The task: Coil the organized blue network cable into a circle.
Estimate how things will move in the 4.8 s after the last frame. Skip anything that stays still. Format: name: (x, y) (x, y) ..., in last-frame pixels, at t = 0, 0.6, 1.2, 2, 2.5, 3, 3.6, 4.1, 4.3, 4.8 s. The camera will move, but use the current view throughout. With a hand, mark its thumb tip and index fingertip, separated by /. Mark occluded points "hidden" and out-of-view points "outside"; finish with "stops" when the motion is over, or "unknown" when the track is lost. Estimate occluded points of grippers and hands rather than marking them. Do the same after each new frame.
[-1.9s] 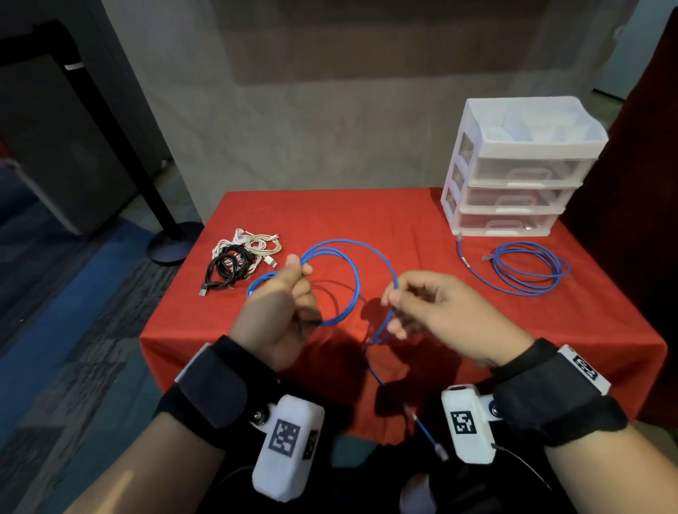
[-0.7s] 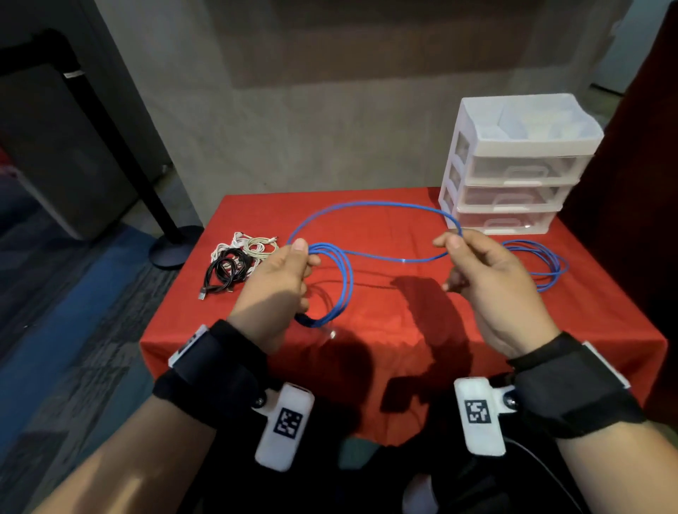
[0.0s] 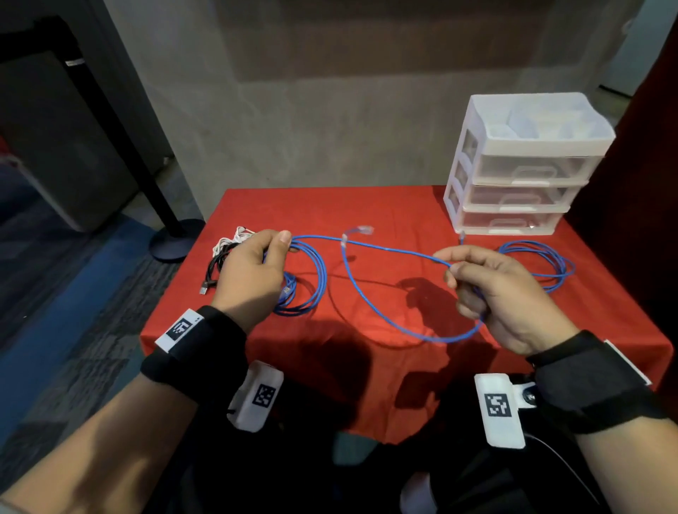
blue network cable: (316, 276) (320, 259) (353, 255) (366, 329) (363, 305) (360, 300) (323, 278) (314, 263) (346, 266) (357, 277)
left hand: (287, 231)/(287, 257) (275, 220)/(286, 242) (311, 238)/(329, 253) (362, 272)/(354, 294) (344, 256)/(343, 283) (327, 248)/(340, 276) (286, 231)/(298, 258) (267, 228)/(286, 251) (302, 237)/(319, 261) (317, 244)/(335, 264)
right hand: (452, 273)/(435, 258) (407, 296)/(410, 305) (386, 298)/(381, 299) (401, 260)/(394, 274) (372, 287)/(372, 279) (384, 273)/(372, 280) (418, 269)/(412, 283) (416, 258)/(404, 259) (388, 249)/(380, 253) (375, 259)/(360, 244)

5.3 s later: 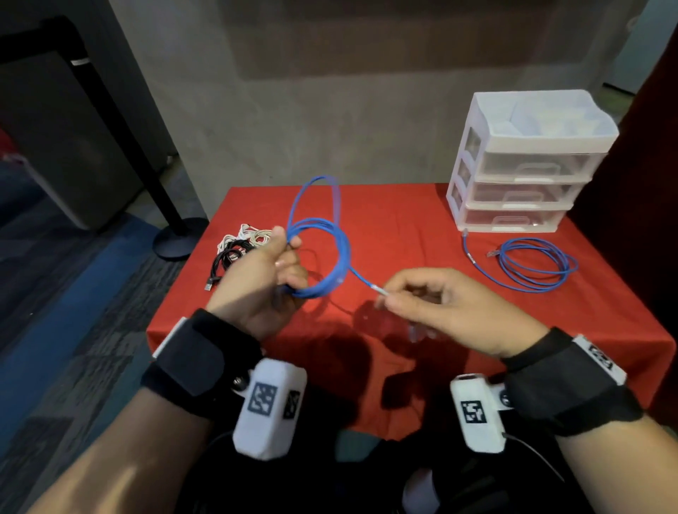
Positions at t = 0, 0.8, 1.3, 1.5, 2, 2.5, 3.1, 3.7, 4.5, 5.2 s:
blue network cable: (319, 252) (342, 242) (334, 269) (372, 307) (392, 342) (368, 315) (378, 298) (369, 316) (284, 277) (272, 272)
blue network cable: (534, 264) (534, 264) (534, 264) (534, 264) (534, 264) (534, 264) (534, 264) (534, 264) (534, 264) (483, 276)
left hand: (277, 227)/(292, 243) (293, 231)/(319, 242) (284, 227)/(306, 246) (344, 242)/(359, 268) (376, 283)/(380, 266) (347, 273)/(354, 296) (354, 252)/(356, 271) (339, 298)/(350, 304) (256, 255)/(261, 270) (360, 280)/(369, 282)
right hand: (386, 292)/(385, 302) (362, 270)/(368, 266) (402, 267)/(389, 262) (366, 297)/(353, 274) (396, 253)/(389, 257) (376, 292)/(374, 288) (395, 279)/(390, 261) (389, 303)/(396, 292) (409, 312)/(413, 313) (463, 303)/(470, 303)

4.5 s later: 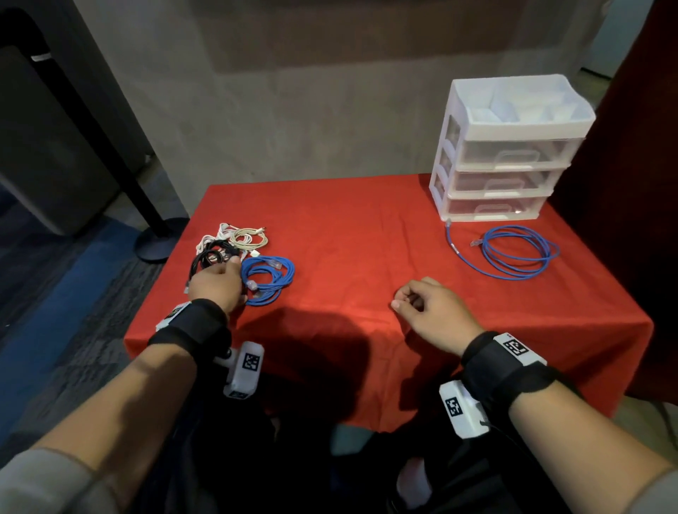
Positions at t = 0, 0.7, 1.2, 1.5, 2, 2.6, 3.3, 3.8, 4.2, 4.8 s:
blue network cable: (514, 251) (465, 268) (357, 262) (339, 202) (336, 167) (350, 145) (335, 159) (324, 160) (333, 165) (342, 166)
left hand: (237, 255)/(243, 270) (343, 276)/(352, 278) (347, 253)/(339, 239) (334, 208)/(329, 192) (354, 210)/(341, 183) (343, 191)/(352, 191) (323, 198)/(330, 193) (305, 192)/(312, 184) (321, 188)/(337, 194) (323, 191)/(333, 204)
right hand: (394, 305)/(398, 307) (449, 294)/(455, 293) (370, 276)/(365, 274) (367, 217)/(366, 218) (362, 204)/(370, 210) (402, 196)/(396, 164) (374, 186)/(364, 188) (361, 200)/(354, 200) (375, 187)/(371, 186) (405, 169)/(399, 183)

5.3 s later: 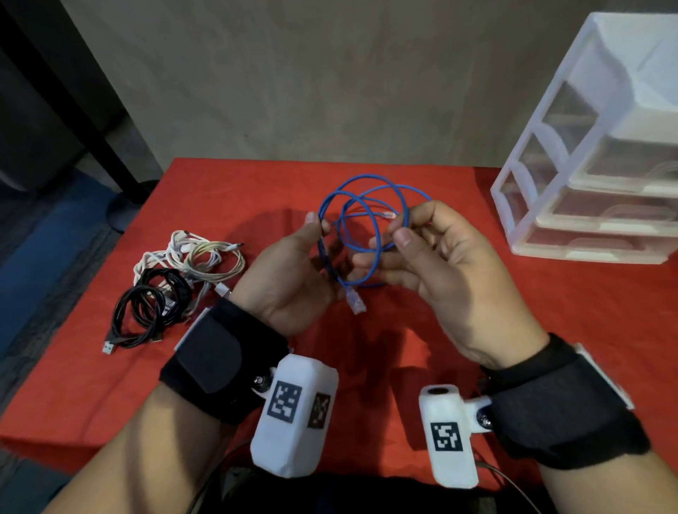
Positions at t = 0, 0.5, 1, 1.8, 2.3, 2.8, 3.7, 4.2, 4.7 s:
blue network cable: (366, 228) (349, 237) (342, 226) (379, 295) (359, 228) (344, 228) (337, 230) (355, 235) (390, 264)
left hand: (321, 212)/(333, 229) (302, 200)/(315, 217) (248, 188)/(264, 205) (373, 225)/(385, 226) (301, 182)/(329, 202) (294, 201)/(317, 218) (291, 174)/(306, 204) (299, 183)/(319, 210) (366, 207)/(376, 235)
right hand: (399, 233)/(396, 235) (374, 275)/(377, 272) (491, 209)/(489, 205) (414, 232)/(402, 239) (405, 230)/(405, 241) (369, 257)/(372, 269) (500, 192)/(505, 199) (519, 223)/(488, 166) (400, 231)/(387, 237)

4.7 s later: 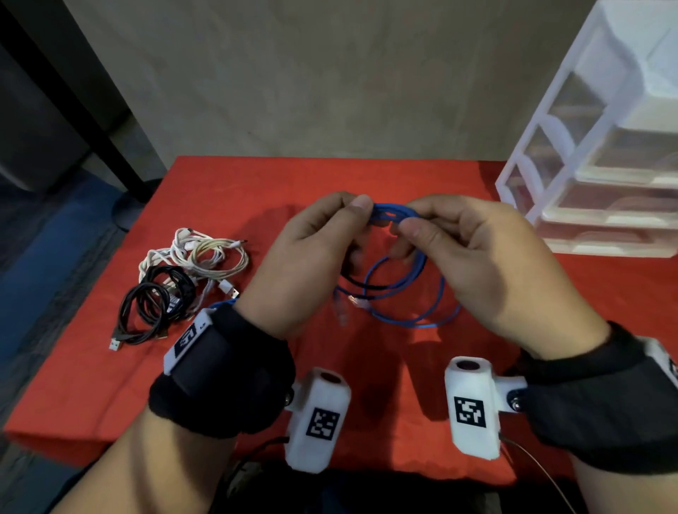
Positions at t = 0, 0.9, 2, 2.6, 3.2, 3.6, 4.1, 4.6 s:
blue network cable: (392, 260) (345, 215) (350, 215) (347, 222) (364, 230) (389, 245) (314, 221) (330, 213)
left hand: (368, 202)/(378, 231) (290, 170)/(313, 197) (295, 173)/(317, 196) (288, 177)/(318, 201) (317, 191)/(332, 219) (343, 202)/(351, 227) (254, 180)/(271, 196) (265, 184)/(303, 193)
right hand: (403, 227)/(389, 233) (410, 249)/(400, 256) (397, 221)/(397, 220) (464, 190)/(454, 194) (426, 203)/(438, 213) (394, 228)/(394, 199) (460, 209)/(456, 233) (442, 197)/(434, 208)

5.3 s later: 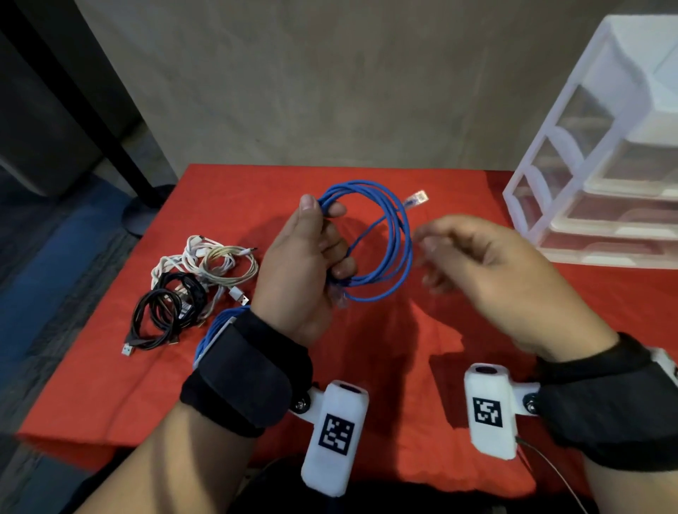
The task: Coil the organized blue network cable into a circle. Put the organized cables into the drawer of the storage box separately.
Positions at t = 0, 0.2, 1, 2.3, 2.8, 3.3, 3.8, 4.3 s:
blue network cable: (366, 238) (390, 268) (408, 312) (402, 269) (280, 298) (263, 347) stops
clear plastic drawer: (608, 248) (608, 248) (608, 248) (608, 248) (608, 248) (608, 248) (623, 254) (646, 285)
left hand: (310, 196)/(342, 210) (352, 198)/(377, 231) (403, 249)/(401, 263) (370, 227)/(387, 240) (254, 265)/(260, 281) (302, 264)/(298, 266) outside outside
right hand: (424, 247)/(413, 238) (423, 253)/(402, 212) (422, 240)/(421, 243) (418, 251)/(409, 241) (404, 334)/(402, 337) (549, 282)/(537, 290) (632, 249)/(628, 241) (655, 291)/(654, 297)

